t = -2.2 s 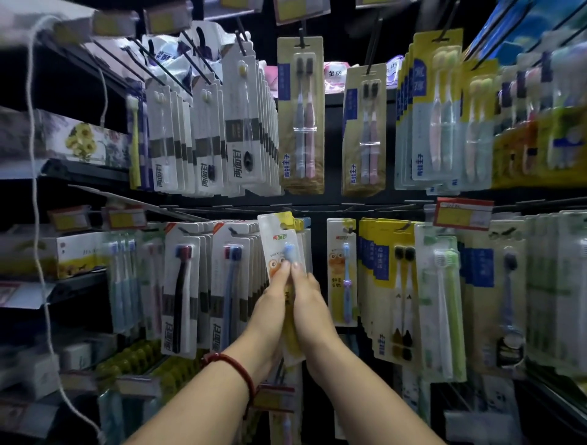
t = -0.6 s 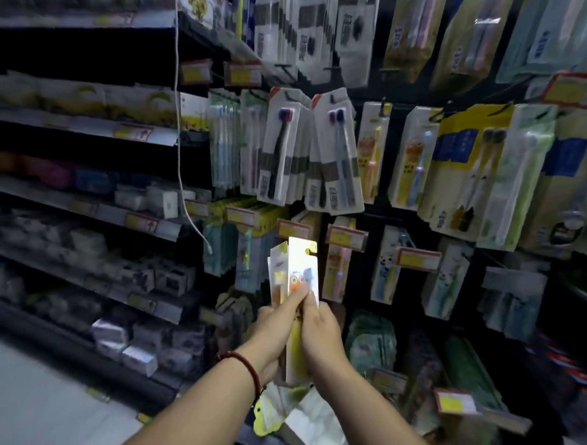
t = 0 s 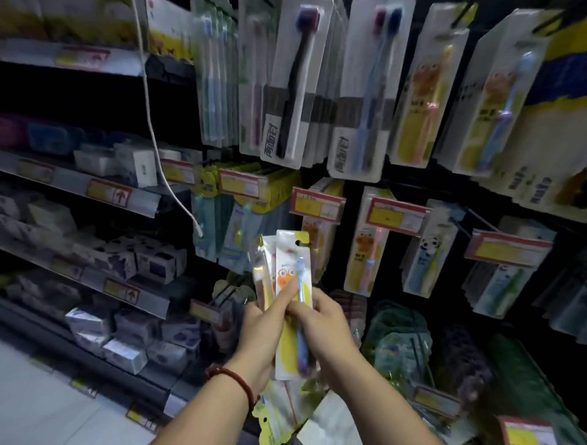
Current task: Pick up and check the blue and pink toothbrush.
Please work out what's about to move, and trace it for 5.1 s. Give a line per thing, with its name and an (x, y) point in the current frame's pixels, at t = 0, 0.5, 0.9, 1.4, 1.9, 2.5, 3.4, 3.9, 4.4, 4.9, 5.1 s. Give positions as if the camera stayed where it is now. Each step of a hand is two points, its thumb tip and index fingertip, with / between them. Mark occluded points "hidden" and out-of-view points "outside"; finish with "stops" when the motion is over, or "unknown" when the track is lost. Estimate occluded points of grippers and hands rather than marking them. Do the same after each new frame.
blue frog toothbrush pack: (293, 305) (323, 291) (339, 294) (361, 265) (367, 254) stops
blue frog toothbrush pack: hidden (301, 270) (307, 287) (318, 286) (316, 287) (317, 285) (323, 261) (324, 256) (320, 257) (321, 247) hidden
yellow and pink frog toothbrush pack: hidden hidden hidden hidden hidden hidden (301, 292) (297, 297) (290, 303) (295, 304) (321, 294)
pink and blue frog toothbrush pack: hidden hidden hidden hidden hidden hidden (277, 272) (276, 277) (265, 280) (271, 281) (295, 284)
yellow and pink frog toothbrush pack: (261, 289) (285, 274) (287, 278) (290, 275) (287, 275) (283, 277) (268, 280) (265, 283) (253, 285) (258, 285) (280, 287)
left hand: (302, 286)/(289, 300) (311, 272)/(301, 288) (326, 282)/(306, 285) (325, 279)/(310, 278) (323, 280)/(309, 277) (321, 283)/(301, 277) (298, 288)/(286, 279) (300, 294)/(283, 283) (287, 301)/(278, 286) (294, 302)/(281, 287) (313, 302)/(297, 285)
right hand: (285, 300)/(280, 297) (319, 293)/(310, 285) (337, 299)/(329, 281) (360, 270)/(358, 251) (365, 257)/(377, 255) (321, 291)/(324, 289) (327, 266)/(332, 258) (331, 261)/(338, 259) (325, 282)/(335, 275) (313, 277)/(307, 282) (323, 286)/(323, 280)

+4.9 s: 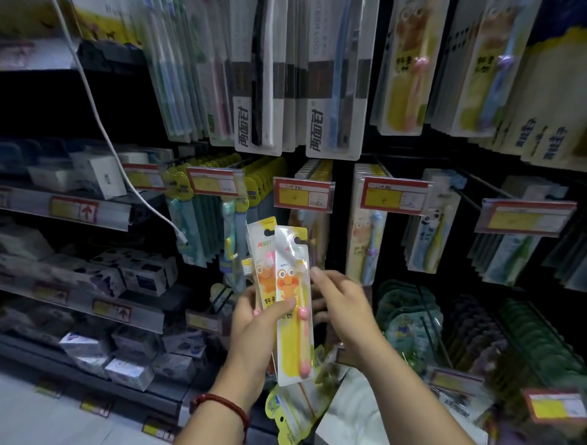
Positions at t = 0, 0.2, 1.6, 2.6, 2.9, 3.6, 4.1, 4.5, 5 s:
yellow and pink frog toothbrush pack: (293, 306) (320, 291) (370, 233) (370, 233) (370, 233) (370, 233) hidden hidden hidden
pink and blue frog toothbrush pack: (265, 283) (292, 282) (300, 284) (310, 251) (309, 247) (307, 237) stops
yellow and pink frog toothbrush pack: (252, 289) (277, 287) (279, 284) (264, 278) (292, 277) (347, 263) (362, 251) (373, 248) (373, 248)
left hand: (293, 302)/(278, 287) (313, 300)/(295, 283) (315, 293)/(297, 278) (296, 280)/(269, 276) (322, 293)/(289, 279) (349, 299)/(334, 282) (349, 296)/(335, 282) (338, 305)/(323, 289) (344, 342)/(328, 298)
right hand: (310, 272)/(305, 278) (323, 281)/(322, 273) (320, 282)/(313, 280) (321, 237)/(314, 241) (310, 256)/(305, 259) (361, 249)/(349, 234) (381, 234)/(373, 234) (390, 250)/(391, 252) (377, 326)/(376, 272)

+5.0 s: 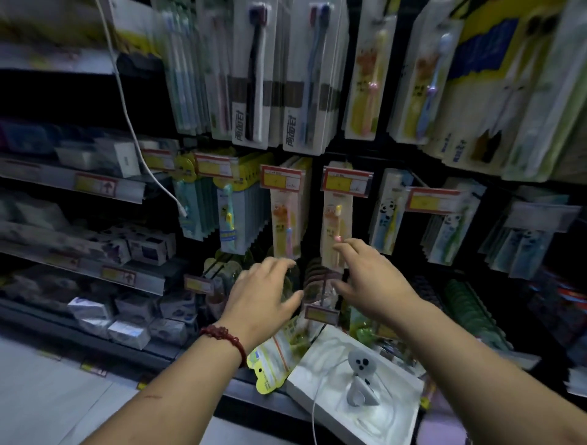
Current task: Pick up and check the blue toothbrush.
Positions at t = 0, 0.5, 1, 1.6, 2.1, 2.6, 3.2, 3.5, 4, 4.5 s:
blue frog toothbrush pack: (429, 78) (429, 78) (429, 78) (422, 92) (420, 92) (423, 92) (434, 87) (443, 88) (457, 79) (467, 68)
left hand: (305, 285)/(296, 258) (368, 196)/(359, 178) (437, 48)/(405, 72) (433, 32)/(439, 65) (440, 33)/(432, 63) (434, 43)/(453, 65) (444, 34)/(472, 61) (453, 31)/(477, 55) (472, 6)/(506, 38) outside/(512, 33)
right hand: (330, 276)/(333, 240) (414, 171)/(407, 157) (435, 63)/(437, 81) (436, 46)/(432, 69) (422, 67)/(435, 75) (429, 55)/(428, 68) (441, 44)/(443, 69) (451, 41)/(455, 71) (475, 23)/(462, 60) (482, 16)/(465, 52)

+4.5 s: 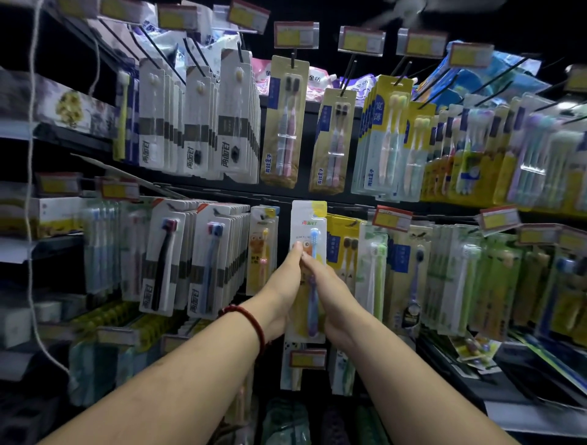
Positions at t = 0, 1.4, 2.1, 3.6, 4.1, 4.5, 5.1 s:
blue frog toothbrush pack: (308, 273) outside outside (225, 389) stops
purple frog toothbrush pack: hidden hidden hidden (168, 439) (162, 439) (181, 425) (172, 407)
pink and blue frog toothbrush pack: hidden hidden outside (143, 426) (134, 428) outside outside
green panda toothbrush pack: hidden hidden hidden hidden hidden (156, 431) (136, 434)
left hand: (302, 240)/(324, 264) (136, 432)/(135, 442) (160, 433)/(143, 443) (180, 431)/(178, 433) (179, 429)/(176, 424) (172, 431)/(167, 426) (150, 436)/(138, 432)
right hand: (303, 259)/(305, 264) outside (158, 427)/(150, 442) (233, 376)/(231, 389) (188, 429)/(194, 432) outside/(184, 432) (175, 425)/(175, 408)

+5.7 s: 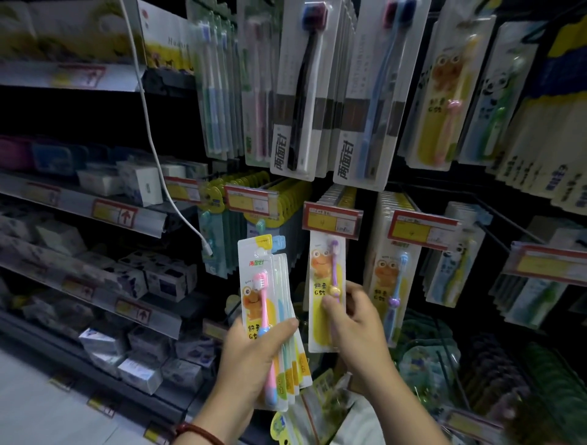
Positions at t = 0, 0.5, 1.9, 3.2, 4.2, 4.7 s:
purple frog toothbrush pack: (327, 284) (324, 270) hidden hidden hidden hidden
pink and blue frog toothbrush pack: (261, 321) (279, 323) (328, 285) (320, 279) stops
green panda toothbrush pack: (283, 314) hidden (280, 322) (412, 381) (484, 325) (468, 283)
green panda toothbrush pack: hidden hidden hidden hidden (443, 310) (426, 307)
left hand: (300, 322)/(282, 313) (311, 337)/(286, 320) (313, 340)/(289, 311) (433, 424)/(411, 354) (502, 348)/(449, 306) (464, 337)/(433, 306)
right hand: (327, 293)/(328, 284) (279, 328)/(297, 323) (333, 270)/(329, 258) (416, 374)/(407, 353) (504, 342)/(491, 317) (484, 296)/(480, 275)

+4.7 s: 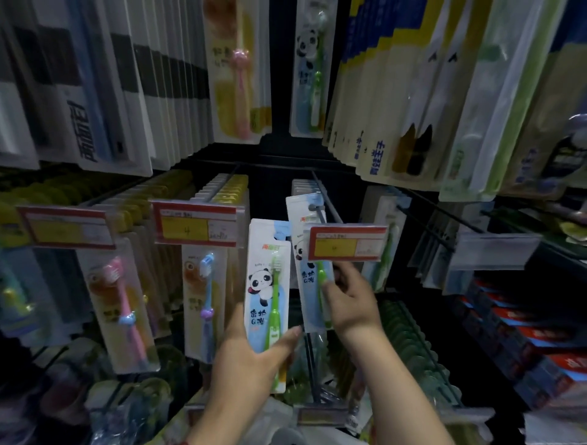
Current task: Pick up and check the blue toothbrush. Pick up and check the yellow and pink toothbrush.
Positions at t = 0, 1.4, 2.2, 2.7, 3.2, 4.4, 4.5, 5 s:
green panda toothbrush pack: (268, 303) (386, 286) (387, 250) (387, 250) (387, 250) (387, 250) (387, 250) hidden
yellow panda toothbrush pack: hidden (338, 316) (344, 304) (363, 301) (465, 292) (586, 293) (586, 293) hidden
left hand: (300, 330)/(271, 301) (358, 338)/(338, 321) (341, 302)/(346, 288) (361, 311)/(370, 296) (411, 335)/(411, 312) (440, 393)/(423, 324) (433, 399)/(416, 319) (273, 122)/(259, 84)
right hand: (324, 277)/(321, 254) (390, 289)/(391, 274) (390, 281)/(391, 282) (354, 346)/(357, 330) (455, 330)/(458, 322) (457, 379)/(460, 318) (465, 378)/(463, 304) (329, 111)/(353, 73)

